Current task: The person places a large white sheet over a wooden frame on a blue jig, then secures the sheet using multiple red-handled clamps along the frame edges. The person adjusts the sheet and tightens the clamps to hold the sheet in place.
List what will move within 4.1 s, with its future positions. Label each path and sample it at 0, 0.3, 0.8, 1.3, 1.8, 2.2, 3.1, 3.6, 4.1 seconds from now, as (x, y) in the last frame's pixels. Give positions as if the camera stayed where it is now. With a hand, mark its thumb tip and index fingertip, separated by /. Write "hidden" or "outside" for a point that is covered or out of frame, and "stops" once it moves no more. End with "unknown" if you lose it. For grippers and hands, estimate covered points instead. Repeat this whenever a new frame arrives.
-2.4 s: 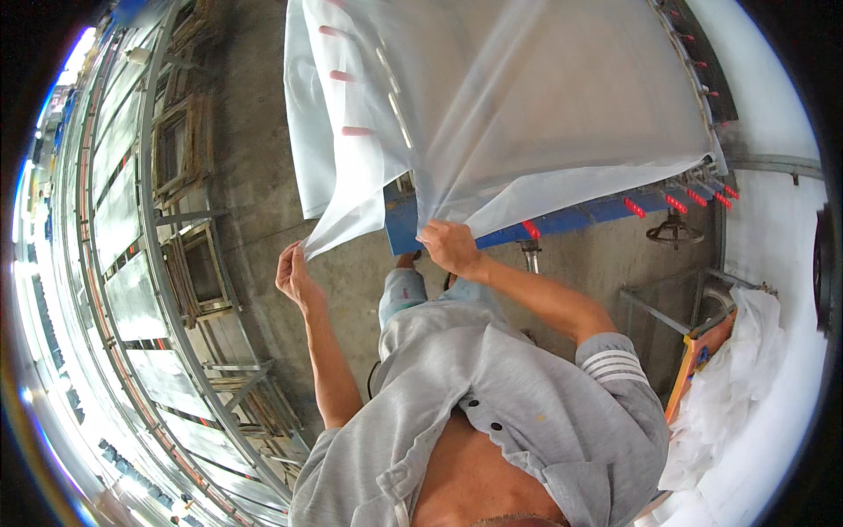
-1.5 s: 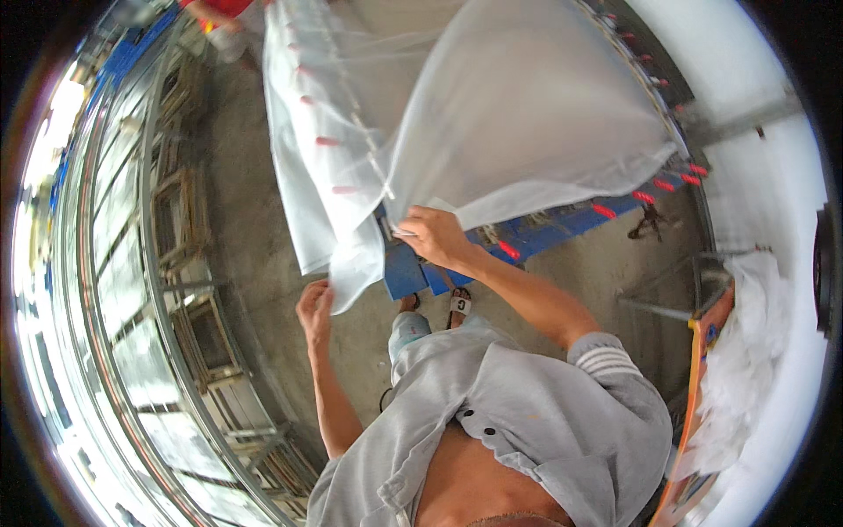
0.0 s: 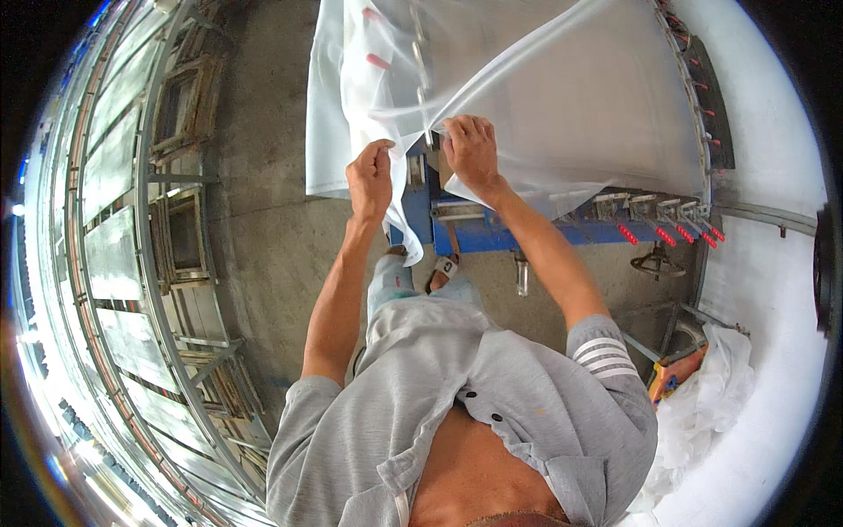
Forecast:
white mesh sheet: (553, 105) (532, 85) (509, 104) (535, 107) (591, 98) (571, 64) (574, 110) (547, 96) (559, 103)
roll of white mesh: (353, 92) (343, 82) (352, 133) (374, 82) (368, 64) (366, 52) (375, 114) (357, 114) (359, 112)
blue and yellow handled scissors: hidden hidden hidden hidden (671, 372) (671, 372) (620, 365) (491, 282) (462, 226)
left hand: (385, 154)/(388, 148) (383, 135)/(381, 132) (415, 230)/(420, 220) (412, 209)/(415, 204) (402, 189)/(401, 183) (361, 165)/(349, 158) (413, 220)/(416, 210) (428, 232)/(433, 216) (425, 236)/(431, 221)
right hand: (444, 138)/(449, 124) (435, 128)/(435, 122) (449, 267)/(455, 260) (457, 252)/(468, 245) (538, 374)/(534, 378) (651, 374)/(649, 376) (617, 363)/(617, 357) (513, 306)/(491, 296) (467, 235)/(457, 242)

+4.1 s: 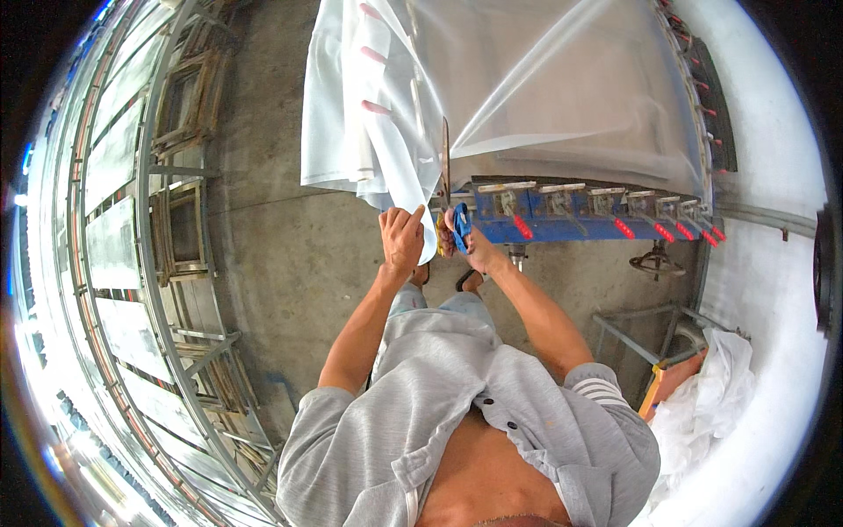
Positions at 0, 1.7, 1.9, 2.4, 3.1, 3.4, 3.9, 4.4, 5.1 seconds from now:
white mesh sheet: (553, 92) (564, 68) (561, 74) (572, 109) (576, 94) (545, 72) (530, 48) (512, 20) outside
roll of white mesh: (353, 99) (372, 28) (393, 25) (385, 111) (382, 90) (345, 89) (343, 64) (332, 81) (332, 6)
blue and yellow handled scissors: (450, 211) (641, 353) (665, 374) (670, 391) (672, 385) (672, 385) (672, 385) hidden hidden
left hand: (416, 224)/(422, 208) (321, 191)/(310, 189) (346, 154)/(335, 153) (353, 179)/(341, 178) (388, 172)/(384, 167) (380, 170)/(380, 168) (395, 113)/(395, 114) (303, 188)/(308, 191) outside
right hand: (456, 222)/(447, 229) (620, 356)/(620, 351) (649, 374)/(648, 379) (664, 378)/(664, 388) (497, 186)/(519, 172) (457, 115)/(454, 108) (424, 83)/(425, 83) unknown

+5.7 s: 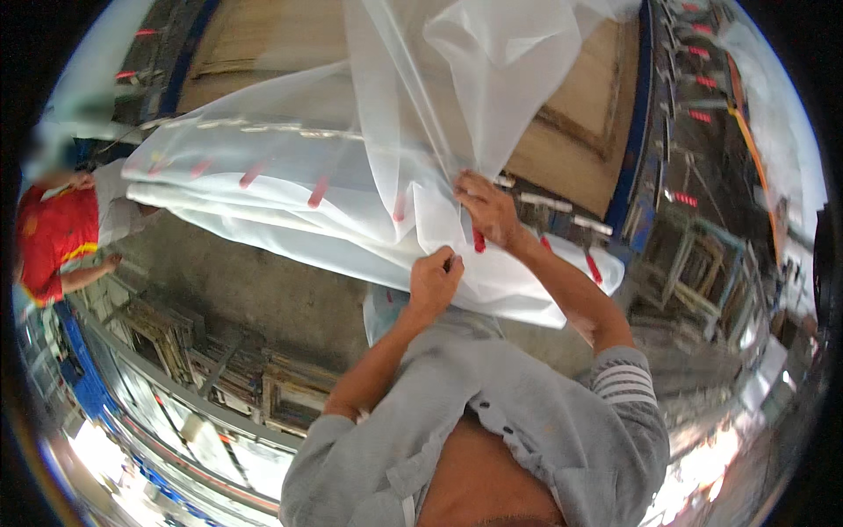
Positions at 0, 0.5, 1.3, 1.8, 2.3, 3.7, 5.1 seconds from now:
white mesh sheet: (454, 79) (413, 49) (351, 7) (238, 82) hidden (294, 14) (316, 5)
roll of white mesh: (342, 237) (314, 231) (251, 212) (246, 218) (291, 228) (117, 262) (117, 262)
left hand: (458, 255)/(447, 264) (315, 253)/(320, 273) (290, 111)/(290, 126) (177, 258)/(192, 266) (257, 311)/(261, 310) (143, 148)/(143, 141) (164, 305)/(160, 305)
right hand: (466, 213)/(458, 191) (337, 146)/(327, 138) (294, 72)/(283, 73) (134, 105)/(133, 98) unknown

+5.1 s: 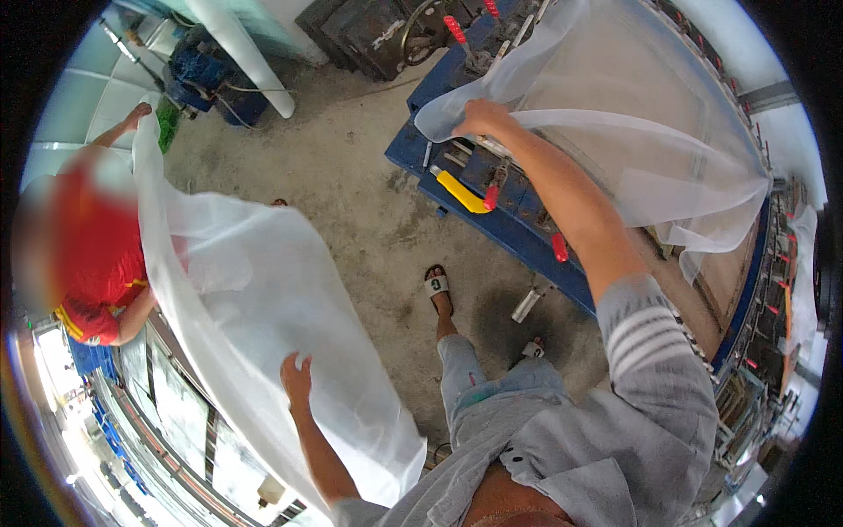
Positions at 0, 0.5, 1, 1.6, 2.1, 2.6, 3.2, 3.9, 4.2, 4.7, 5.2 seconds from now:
white mesh sheet: (632, 138) (650, 136) (649, 125) (644, 122) (636, 104) (636, 104) (629, 87) (615, 52) (614, 45) (610, 52) (598, 70)
left hand: (311, 354)/(299, 348) (347, 186)/(355, 192) (551, 115)/(556, 118) (303, 37)/(310, 31) outside outside outside outside outside outside outside
right hand: (468, 129)/(480, 120) (529, 106)/(530, 104) (561, 167)/(566, 163) (563, 129)/(584, 122) (573, 34)/(585, 46) outside (588, 20)/(589, 28) outside/(570, 4) outside/(564, 0) (564, 6)/(570, 18) (564, 3)/(571, 17)

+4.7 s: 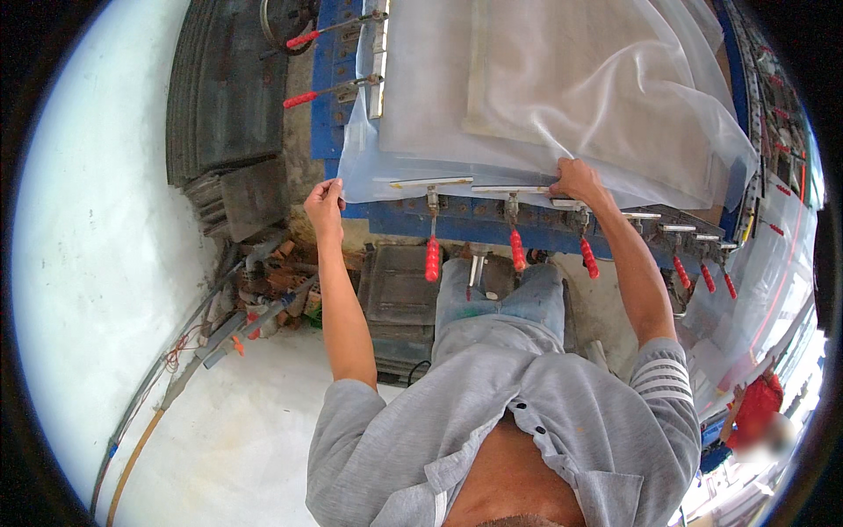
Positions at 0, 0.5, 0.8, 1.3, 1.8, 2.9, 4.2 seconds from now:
white mesh sheet: (553, 99) (554, 102) (555, 96) (546, 50) (616, 70) (602, 35) (567, 32)
left hand: (337, 179)/(340, 183) (450, 241)/(443, 251) (438, 238)/(436, 250) (429, 220)/(422, 236) (418, 342)/(409, 346) (707, 233)/(711, 213) (730, 117)/(718, 110)
right hand: (551, 191)/(564, 175) (548, 193)/(561, 174) (547, 195)/(558, 177) (561, 166)/(570, 157) (711, 199)/(711, 191) (781, 175)/(779, 169) (727, 228)/(726, 226)

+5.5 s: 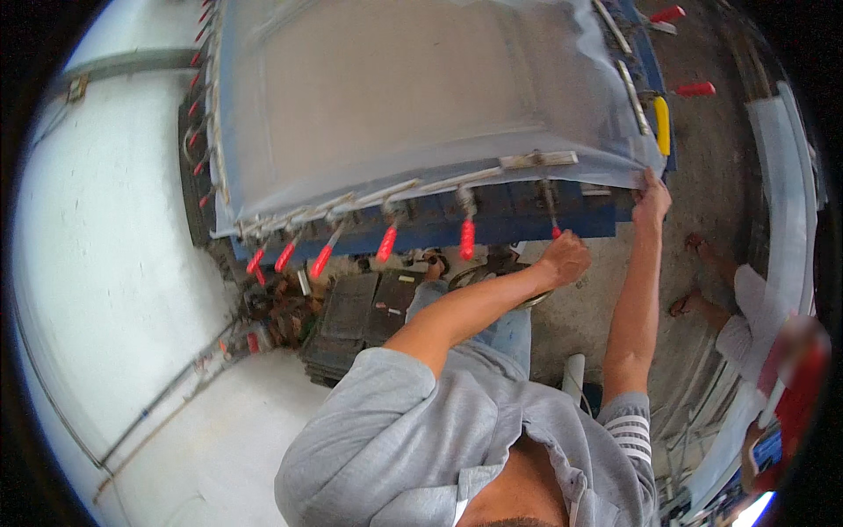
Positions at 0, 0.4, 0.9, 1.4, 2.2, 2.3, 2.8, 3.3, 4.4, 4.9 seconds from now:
red-handled clamp: (254, 260) (254, 260) (254, 260) (254, 260) (254, 260) (254, 260) (254, 260) (264, 259) (280, 258) (288, 262)
red-handled clamp: (285, 256) (285, 256) (285, 256) (285, 256) (285, 256) (285, 256) (285, 256) (285, 256) (317, 248) (285, 259)
red-handled clamp: (321, 260) (321, 260) (321, 260) (321, 260) (321, 260) (321, 260) (340, 252) (341, 249) (370, 260) (370, 260)
red-handled clamp: (387, 242) (387, 242) (387, 242) (387, 242) (421, 244) (421, 244) (414, 245) stops
red-handled clamp: (468, 238) (468, 238) (490, 233) (481, 235) (479, 244) stops
left hand: (578, 267)/(575, 263) (433, 290)/(439, 290) (387, 230)/(395, 229) (369, 232)/(377, 231) (342, 255)/(347, 256) (344, 255)/(348, 254) (324, 254)/(329, 254) (287, 255)/(293, 255) (297, 251)/(299, 257) (254, 252)/(264, 261)
right hand: (648, 169)/(647, 170) (611, 188)/(622, 190) (496, 224)/(505, 233) (477, 219)/(493, 221) (430, 237)/(440, 236) (429, 235)/(438, 232) (367, 243)/(378, 247) (361, 240)/(373, 233) (340, 241)/(348, 244) (314, 257)/(324, 240)

